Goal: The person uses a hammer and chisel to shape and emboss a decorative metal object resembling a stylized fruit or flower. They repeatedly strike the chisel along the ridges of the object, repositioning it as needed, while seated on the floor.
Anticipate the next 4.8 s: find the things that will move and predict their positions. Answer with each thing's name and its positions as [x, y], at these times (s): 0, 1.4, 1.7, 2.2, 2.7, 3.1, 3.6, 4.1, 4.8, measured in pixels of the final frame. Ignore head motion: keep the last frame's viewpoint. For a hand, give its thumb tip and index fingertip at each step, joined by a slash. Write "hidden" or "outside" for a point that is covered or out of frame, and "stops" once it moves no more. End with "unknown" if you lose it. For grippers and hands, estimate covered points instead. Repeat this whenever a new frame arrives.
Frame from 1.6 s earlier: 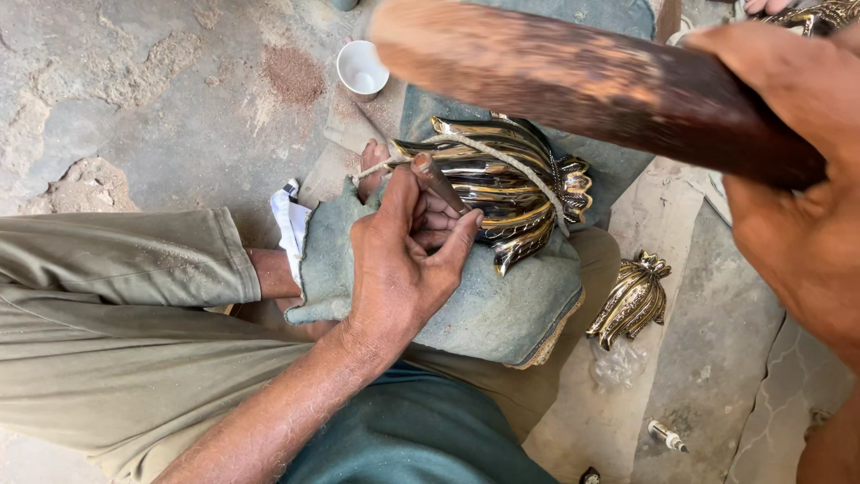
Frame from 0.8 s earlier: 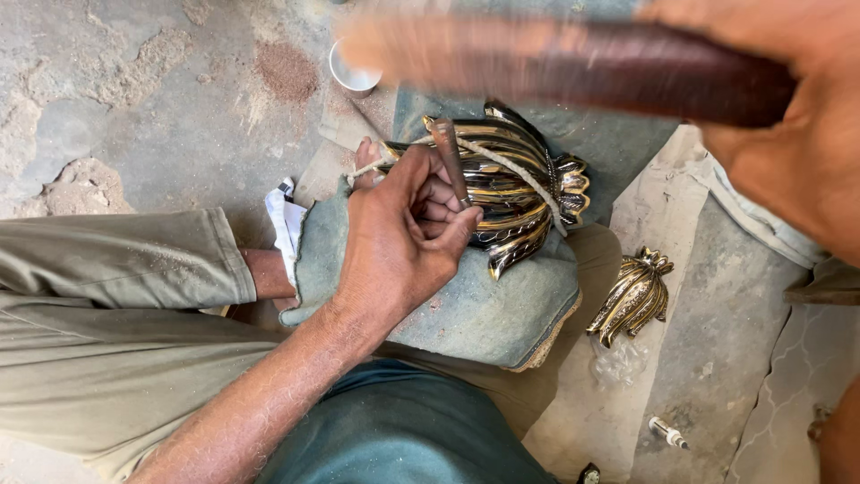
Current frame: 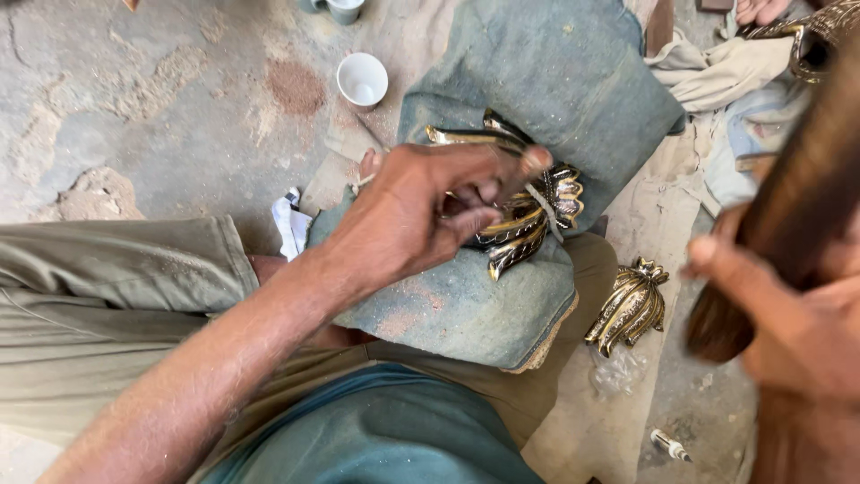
wooden mallet stick: [786, 202] [672, 224] [685, 148] [675, 109] [666, 120] [729, 180] [707, 260] [654, 223] [646, 152]
small metal chisel: [511, 181] [544, 196] [526, 174] [487, 171] [469, 185] [492, 176] [543, 211] [547, 214] [529, 182]
left hand: [488, 211]/[512, 179] [495, 214]/[545, 180] [484, 212]/[522, 161] [471, 222]/[475, 180] [472, 226]/[463, 184] [479, 222]/[491, 179] [493, 228]/[557, 195] [507, 225]/[554, 192] [479, 208]/[518, 162]
right hand: [694, 249]/[727, 216] [657, 313]/[698, 260] [678, 256]/[700, 194] [672, 226]/[679, 172] [669, 208]/[662, 134] [637, 279]/[666, 228] [607, 330]/[638, 295] [648, 298]/[669, 243] [658, 264]/[657, 213]

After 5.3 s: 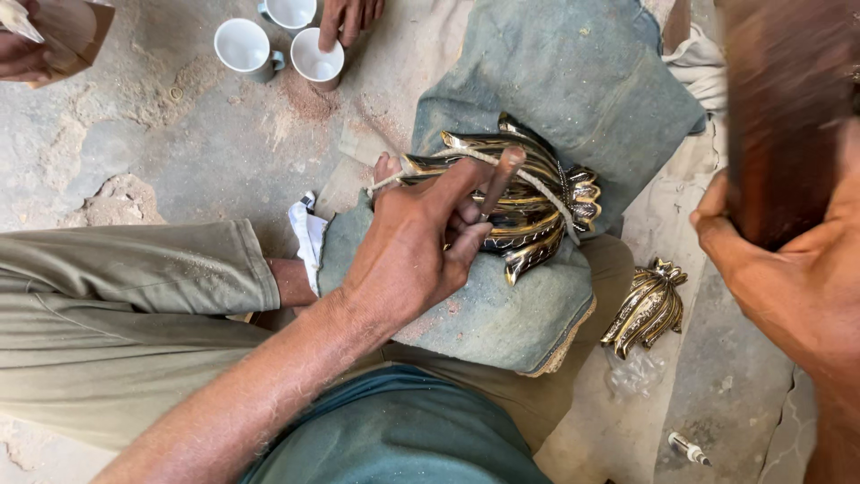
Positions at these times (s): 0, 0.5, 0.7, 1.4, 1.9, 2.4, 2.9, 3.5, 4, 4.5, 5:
wooden mallet stick: [786, 108] [618, 127] [803, 100] [789, 68] [760, 324] [737, 413] [721, 390] [710, 316] [706, 63] [617, 87] [781, 78]
small metal chisel: [497, 186] [463, 183] [447, 176] [470, 164] [556, 208] [577, 259] [576, 247] [465, 172] [441, 164] [460, 154] [474, 154]
left hand: [479, 232]/[488, 190] [477, 225]/[460, 196] [474, 212]/[447, 192] [481, 218]/[465, 178] [500, 232]/[554, 198] [512, 255]/[581, 241] [514, 247]/[569, 234] [470, 224]/[459, 188] [464, 213]/[437, 178] [473, 212]/[459, 165] [473, 214]/[467, 170]
right hand: [708, 218]/[714, 176] [748, 205]/[728, 151] [743, 194]/[745, 176] [736, 144]/[708, 114] [674, 349]/[712, 306] [615, 393]/[649, 392] [613, 379]/[638, 374] [649, 353]/[680, 307] [693, 141]/[692, 80] [691, 121]/[688, 83] [689, 121]/[691, 94]

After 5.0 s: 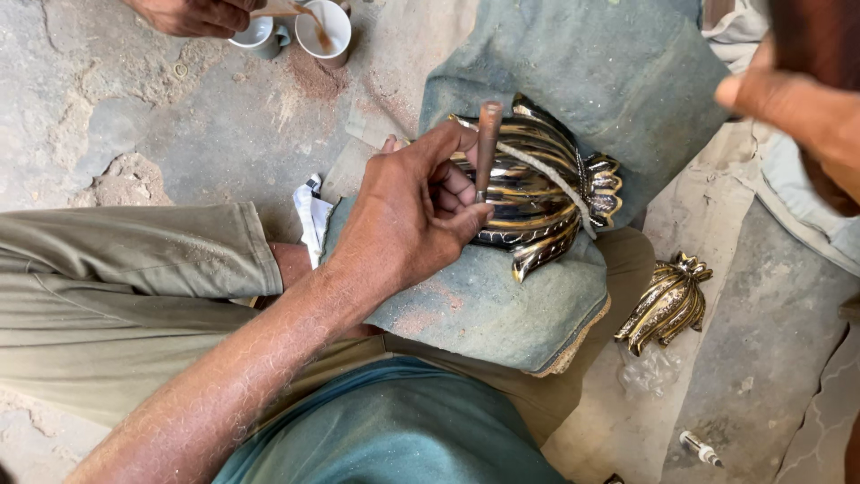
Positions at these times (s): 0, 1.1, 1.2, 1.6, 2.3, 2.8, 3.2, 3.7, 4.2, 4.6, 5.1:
wooden mallet stick: [822, 74] [732, 273] [759, 271] [770, 219] [667, 119] [811, 130] [835, 101] [815, 75] [629, 113] [776, 1] outside
small metal chisel: [485, 152] [567, 208] [565, 210] [546, 182] [501, 157] [470, 165] [484, 172] [463, 148] [466, 156] [451, 154] [415, 169]
left hand: [482, 214]/[477, 168] [506, 229]/[570, 189] [505, 231]/[569, 194] [493, 208]/[540, 170] [476, 210]/[494, 153] [472, 215]/[466, 163] [473, 220]/[473, 172] [460, 208]/[464, 145] [458, 211]/[461, 153] [462, 210]/[443, 166] [449, 207]/[414, 169]
right hand: [717, 118]/[720, 89] [658, 333]/[695, 310] [661, 333]/[701, 304] [672, 289]/[705, 231] [706, 228]/[703, 166] [719, 178]/[731, 176] [710, 214]/[730, 187] [734, 191]/[744, 203] [696, 163]/[674, 88] [701, 120]/[653, 50] [764, 74]/[772, 77]

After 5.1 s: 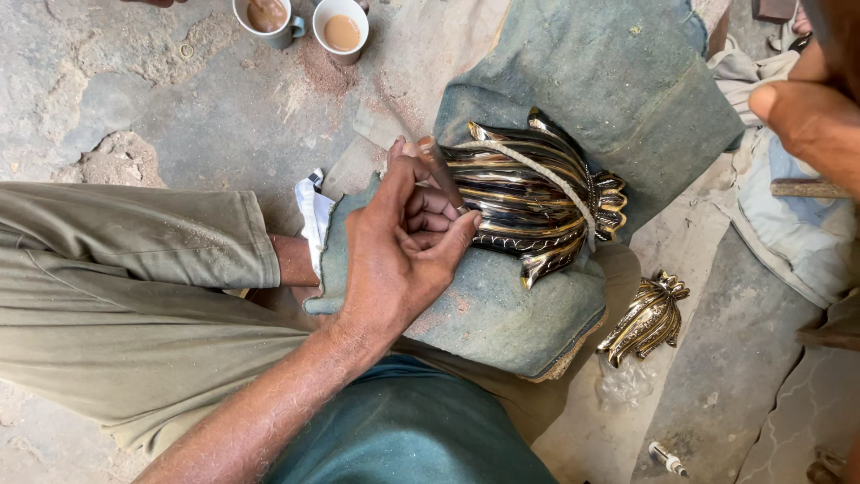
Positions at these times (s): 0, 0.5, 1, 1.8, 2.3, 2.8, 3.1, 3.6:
wooden mallet stick: [838, 40] [777, 43] [626, 41] [748, 335] [745, 393] [738, 389] [628, 355] [610, 340]
small metal chisel: [443, 175] [452, 170] [468, 166] [572, 229] [576, 239] [596, 245] [570, 393] [554, 358]
left hand: [473, 215]/[443, 174] [477, 216]/[448, 185] [484, 217]/[466, 173] [518, 245]/[575, 219] [520, 253]/[577, 236] [519, 270]/[576, 257] [530, 402]/[575, 380] [523, 381]/[555, 356]
right hand: [761, 117]/[767, 120] [694, 151]/[659, 123] [667, 119]/[646, 46] [638, 387]/[670, 356] [632, 391]/[660, 379] [653, 375]/[688, 361] [599, 354]/[612, 344] [596, 330]/[610, 323]

